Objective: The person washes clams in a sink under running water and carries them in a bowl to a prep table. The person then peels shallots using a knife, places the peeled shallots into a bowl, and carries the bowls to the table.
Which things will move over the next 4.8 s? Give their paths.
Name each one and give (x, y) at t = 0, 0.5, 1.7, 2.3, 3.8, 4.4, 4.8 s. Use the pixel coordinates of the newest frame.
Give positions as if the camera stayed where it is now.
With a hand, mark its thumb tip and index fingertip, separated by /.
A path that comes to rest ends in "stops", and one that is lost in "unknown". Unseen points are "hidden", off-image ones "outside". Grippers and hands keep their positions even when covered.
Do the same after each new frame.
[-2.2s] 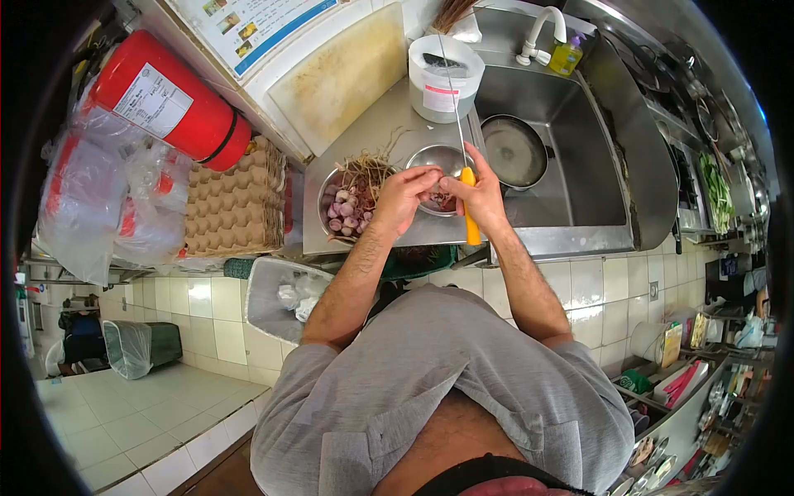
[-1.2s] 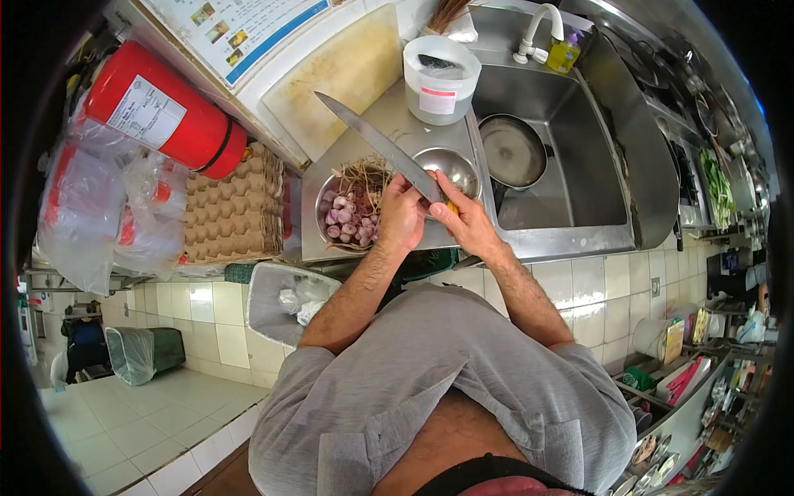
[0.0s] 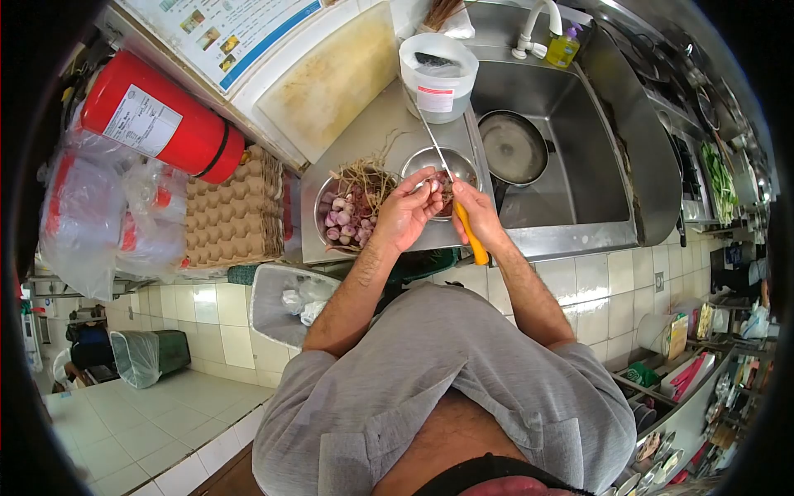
long knife with yellow handle: (447, 170) (422, 170) (423, 167) (452, 174) (416, 171) (414, 172) (450, 168)
right hand: (457, 182)/(445, 174) (446, 199)/(442, 175) (446, 198)/(442, 179) (459, 182)/(451, 178) (445, 202)/(439, 176) (442, 203)/(437, 177) (462, 177)/(449, 170)

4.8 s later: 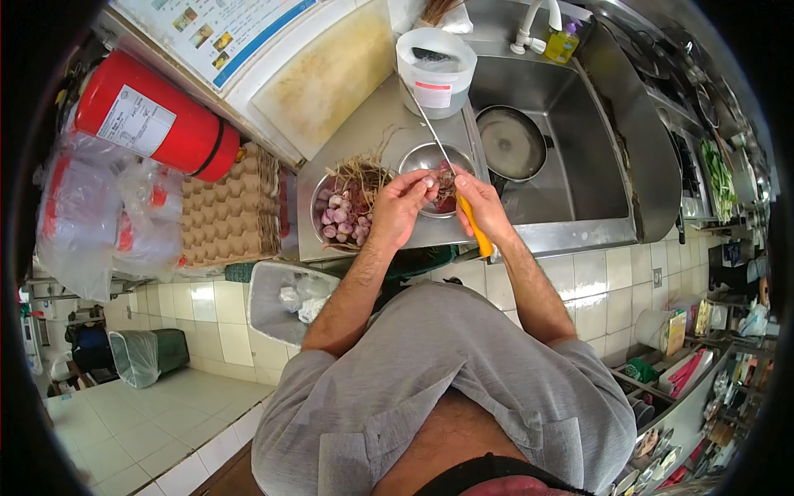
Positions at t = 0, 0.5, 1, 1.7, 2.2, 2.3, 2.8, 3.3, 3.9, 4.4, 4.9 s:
long knife with yellow handle: (448, 165) (415, 167) (413, 169) (407, 175) (452, 156) (449, 160) (406, 173) (425, 182) (444, 172) (434, 183) (434, 175)
small purple shallot: (432, 181) (425, 178) (422, 180) (414, 184) (423, 175) (421, 175) (420, 176) (423, 177) (423, 178) (428, 181) (429, 182)
right hand: (460, 174)/(447, 167) (442, 198)/(438, 172) (436, 201)/(435, 172) (433, 204)/(434, 171) (466, 172)/(450, 189) (462, 177)/(449, 186) (434, 203)/(431, 174) (440, 197)/(430, 176) (452, 181)/(446, 174) (443, 192)/(433, 175) (452, 188)/(436, 177)

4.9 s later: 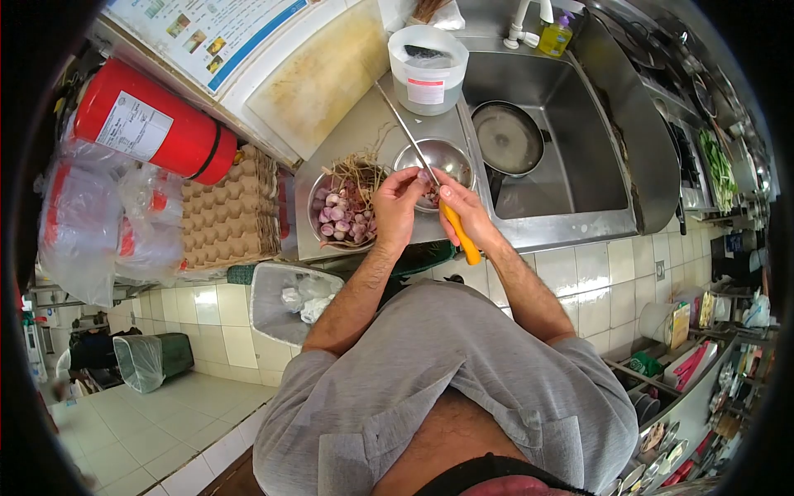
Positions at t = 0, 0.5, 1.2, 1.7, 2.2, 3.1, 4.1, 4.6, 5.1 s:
long knife with yellow handle: (428, 170) (439, 157) (440, 156) (407, 168) (443, 157) (449, 164) (512, 172) (620, 298) (660, 409)
steel bowl of shallots with dry stalks: (347, 206) (347, 206) (347, 206) (347, 206) (347, 206) (357, 207) (358, 195) (478, 194) (643, 308)
small steel bowl with shallot peels: (433, 174) (433, 174) (433, 174) (433, 174) (433, 174) (432, 177) (463, 186) (581, 282) (658, 379)
left hand: (422, 177)/(420, 167) (424, 174)/(423, 166) (412, 173)/(412, 167) (414, 175)/(411, 172) (400, 172)/(406, 163) (353, 198)/(339, 175) (335, 199)/(342, 198) (461, 176)/(465, 178) (657, 296)/(650, 298)
right hand: (445, 182)/(430, 172) (457, 174)/(438, 192) (455, 169)/(441, 187) (428, 196)/(428, 171) (459, 171)/(445, 199) (452, 202)/(462, 165) (494, 200)/(521, 177) (590, 312)/(615, 300) (652, 402)/(661, 405)

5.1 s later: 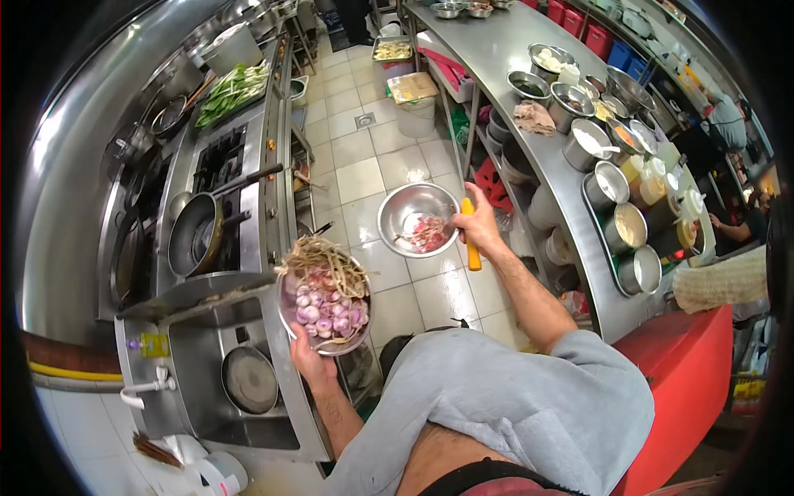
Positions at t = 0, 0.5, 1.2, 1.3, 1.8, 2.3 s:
long knife with yellow handle: (468, 186) (478, 91) (498, 44) (502, 44) (509, 48) (504, 50)
steel bowl of shallots with dry stalks: (324, 304) (360, 145) (422, 58) (429, 52) (456, 43) (463, 48)
small steel bowl with shallot peels: (419, 219) (438, 107) (472, 43) (477, 42) (494, 42) (499, 49)
left hand: (293, 321)/(305, 309) (330, 139)/(339, 139) (403, 41)/(409, 46) (410, 35)/(416, 40) (436, 22)/(440, 29) (410, 48)/(410, 50)
right hand: (454, 218)/(463, 183) (463, 111)/(478, 96) (485, 47)/(500, 45) (488, 46)/(503, 45) (499, 42)/(512, 51) (500, 48)/(511, 51)

